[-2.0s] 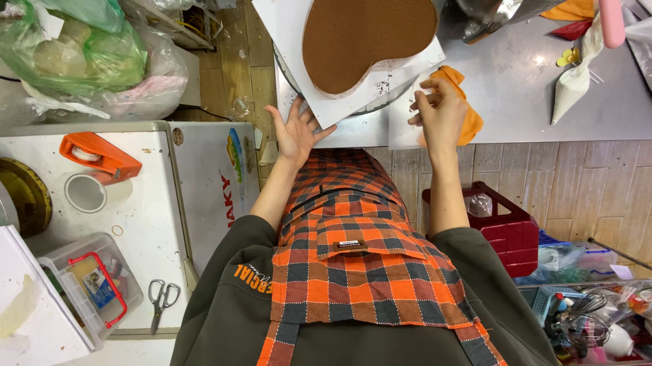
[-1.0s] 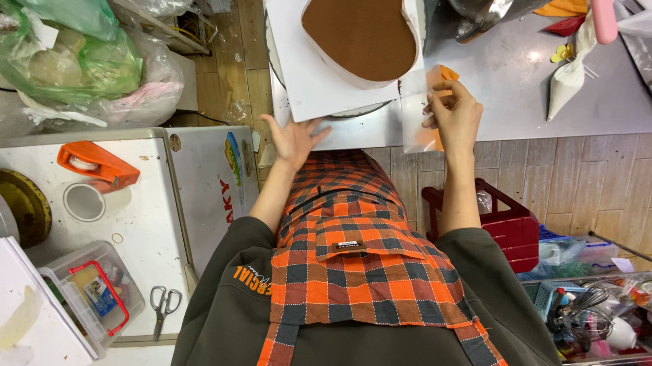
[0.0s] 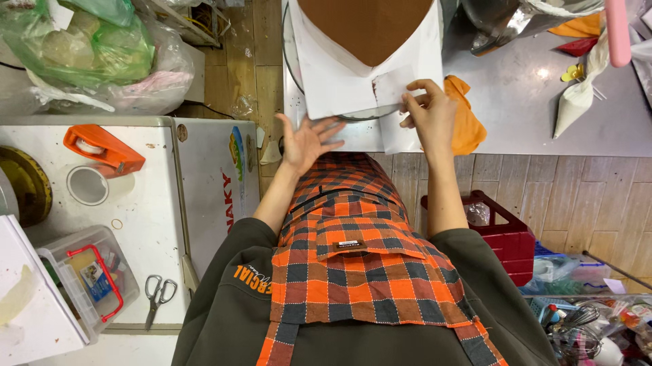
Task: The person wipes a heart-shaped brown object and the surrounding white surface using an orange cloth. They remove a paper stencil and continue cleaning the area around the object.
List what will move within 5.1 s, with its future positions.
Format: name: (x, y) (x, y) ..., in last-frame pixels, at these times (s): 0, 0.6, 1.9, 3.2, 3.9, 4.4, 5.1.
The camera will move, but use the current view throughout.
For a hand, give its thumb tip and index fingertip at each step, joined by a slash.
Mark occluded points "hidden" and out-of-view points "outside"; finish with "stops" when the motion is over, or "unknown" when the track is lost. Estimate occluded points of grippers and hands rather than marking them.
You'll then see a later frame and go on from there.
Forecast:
heart-shaped cocoa cake on white square board: (367, 30) (357, 26) (387, 24) (387, 24) (387, 24) (402, 15) (404, 7)
round cake turntable: (362, 53) (365, 47) (387, 47) (387, 47) (387, 47) (403, 40) (405, 27)
translucent plastic sheet: (394, 110) (379, 134) (457, 129) (460, 141) (447, 154) hidden hidden
folded beige paper: hidden hidden outside (318, 146) (417, 154) (531, 64) (531, 64)
left hand: (277, 115)/(315, 105) (247, 108)/(287, 89) outside (318, 148)/(306, 141) (444, 141)/(451, 127) (416, 123)/(416, 119) (377, 87)/(386, 102)
right hand: (403, 96)/(406, 90) (385, 120)/(382, 113) (469, 114)/(468, 107) (478, 136)/(480, 135) (451, 144)/(447, 138) (500, 72)/(514, 57) outside

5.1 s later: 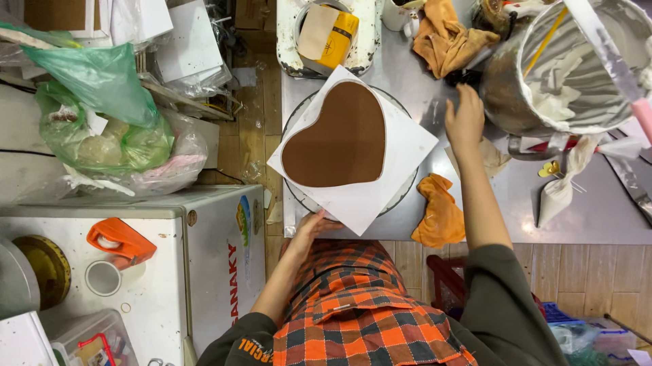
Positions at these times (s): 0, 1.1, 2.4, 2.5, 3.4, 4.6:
heart-shaped cocoa cake on white square board: (342, 142) (345, 191) (349, 169) (347, 174) stops
round cake turntable: (348, 153) (352, 210) (352, 177) (350, 181) (339, 186) (337, 185)
stained tan-orange cloth: (456, 47) (433, 261) (400, 215) (396, 206) (386, 214) (397, 211)
left hand: (322, 210)/(337, 215) (409, 288)/(408, 234) (305, 261)/(292, 241) (313, 261)/(292, 230) (313, 262)/(307, 244) (311, 260)/(301, 252)
right hand: (452, 99)/(463, 84) (499, 283)/(486, 266) (393, 240)/(394, 214) (388, 229)/(389, 207) (381, 237)/(384, 213) (393, 232)/(393, 211)

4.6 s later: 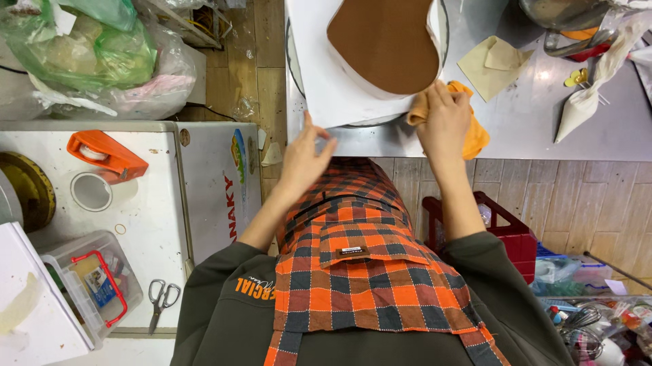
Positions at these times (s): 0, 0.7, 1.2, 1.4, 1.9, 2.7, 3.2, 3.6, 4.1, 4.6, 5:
heart-shaped cocoa cake on white square board: (377, 46) (377, 42) (364, 28) (358, 32) (353, 37) (366, 45) (375, 44) (371, 44) (370, 43) (375, 40) (378, 39)
stained tan-orange cloth: (422, 108) (457, 56) (427, 55) (419, 66) (409, 74) (420, 106) (413, 86) (403, 95) (399, 116) (426, 108) (434, 123)
left hand: (335, 142)/(323, 138) (360, 166)/(353, 120) (375, 163)/(379, 131) (329, 139)/(325, 115) (365, 169)/(348, 154) (336, 151)/(319, 118) (353, 163)/(355, 143) (341, 149)/(342, 130) (352, 149)/(350, 133) (375, 160)/(381, 151) (331, 136)/(328, 124)
right hand: (423, 116)/(426, 87) (463, 63)/(464, 40) (422, 67)/(426, 36) (415, 78)/(416, 44) (407, 88)/(406, 52) (415, 111)/(434, 83) (408, 90)/(425, 64) (398, 99)/(406, 76) (396, 118)/(401, 97) (422, 113)/(431, 93) (440, 122)/(448, 95)

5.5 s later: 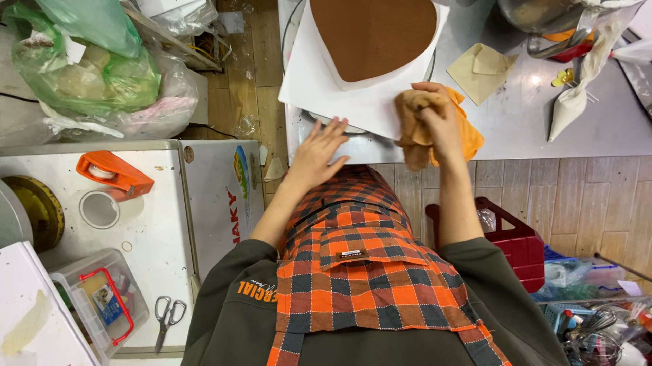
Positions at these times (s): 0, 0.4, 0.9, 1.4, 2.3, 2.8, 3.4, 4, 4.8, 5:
heart-shaped cocoa cake on white square board: (369, 39) (363, 40) (354, 38) (353, 47) (359, 57) (370, 54) (373, 52) (375, 38) (360, 43) (353, 37)
stained tan-orange cloth: (418, 122) (442, 59) (420, 64) (414, 71) (434, 99) (437, 89) (455, 62) outside hidden hidden
bright orange cloth: (467, 130) (467, 130) (467, 130) (467, 130) (467, 130) (467, 130) (467, 130) (467, 130) (467, 130) (440, 121)
left hand: (348, 157)/(346, 142) (320, 147)/(315, 137) (356, 175)/(349, 156) (338, 166)/(337, 156) (328, 150)/(322, 142) (373, 178)/(373, 167) (338, 157)/(337, 151) (355, 160)/(357, 148) (356, 143)/(354, 115) (344, 140)/(350, 127)
right hand: (419, 110)/(417, 87) (438, 65)/(442, 32) (415, 68)/(413, 45) (411, 74)/(406, 52) (431, 103)/(426, 80) (434, 91)/(432, 70) (455, 66)/(450, 44) outside (430, 112)/(453, 95) (440, 132)/(457, 121)

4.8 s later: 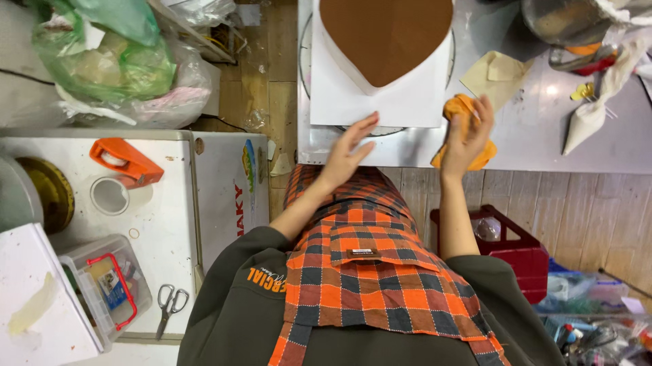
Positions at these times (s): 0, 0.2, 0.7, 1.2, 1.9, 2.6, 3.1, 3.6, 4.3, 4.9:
bright orange cloth: (465, 132) (466, 126) (598, 192) outside outside (617, 244) outside outside hidden outside
left hand: (373, 143)/(372, 115) (361, 140)/(367, 127) (453, 147)/(470, 123) (460, 179)/(482, 157) (470, 190)/(472, 191) (402, 182)/(439, 164) (443, 126)/(465, 142) (451, 103)/(468, 108) (494, 80)/(521, 82) (508, 153)/(513, 138)
right hand: (449, 116)/(473, 100) (457, 137)/(475, 127) (502, 196)/(482, 151) (512, 202)/(488, 157) (518, 192)/(530, 177) (492, 197)/(490, 171) (556, 191)/(550, 169) (562, 185)/(595, 151) outside (550, 180)/(514, 147)

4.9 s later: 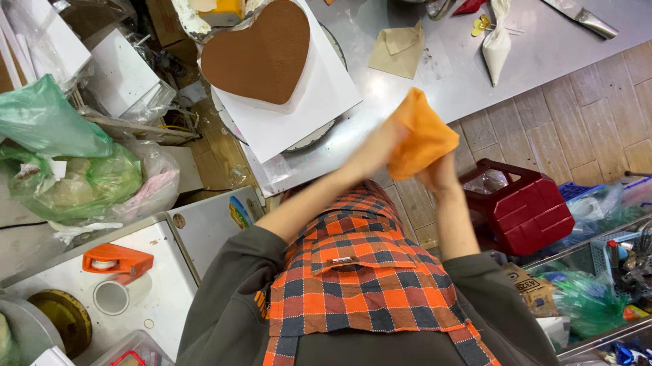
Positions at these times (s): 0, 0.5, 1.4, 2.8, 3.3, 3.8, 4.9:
heart-shaped cocoa cake on white square board: (265, 61) (265, 61) (265, 61) (265, 61) (265, 61) (265, 61) (261, 80)
round cake turntable: (279, 83) (279, 83) (279, 83) (279, 83) (279, 83) (279, 83) (271, 96)
bright orange cloth: (420, 135) (379, 150) (368, 169) (340, 135) (346, 149) (343, 79) (320, 99)
left hand: (401, 130)/(401, 114) (376, 125)/(379, 92) (356, 183)/(364, 176) (306, 133)/(340, 120) (330, 151)/(340, 146) (311, 190)/(308, 167) (245, 164)/(235, 136)
right hand: (454, 136)/(418, 119) (399, 145)/(384, 125) (361, 156)/(351, 151) (354, 185)/(350, 144) (352, 180)/(349, 151) (334, 85)/(338, 55) (311, 105)/(301, 97)

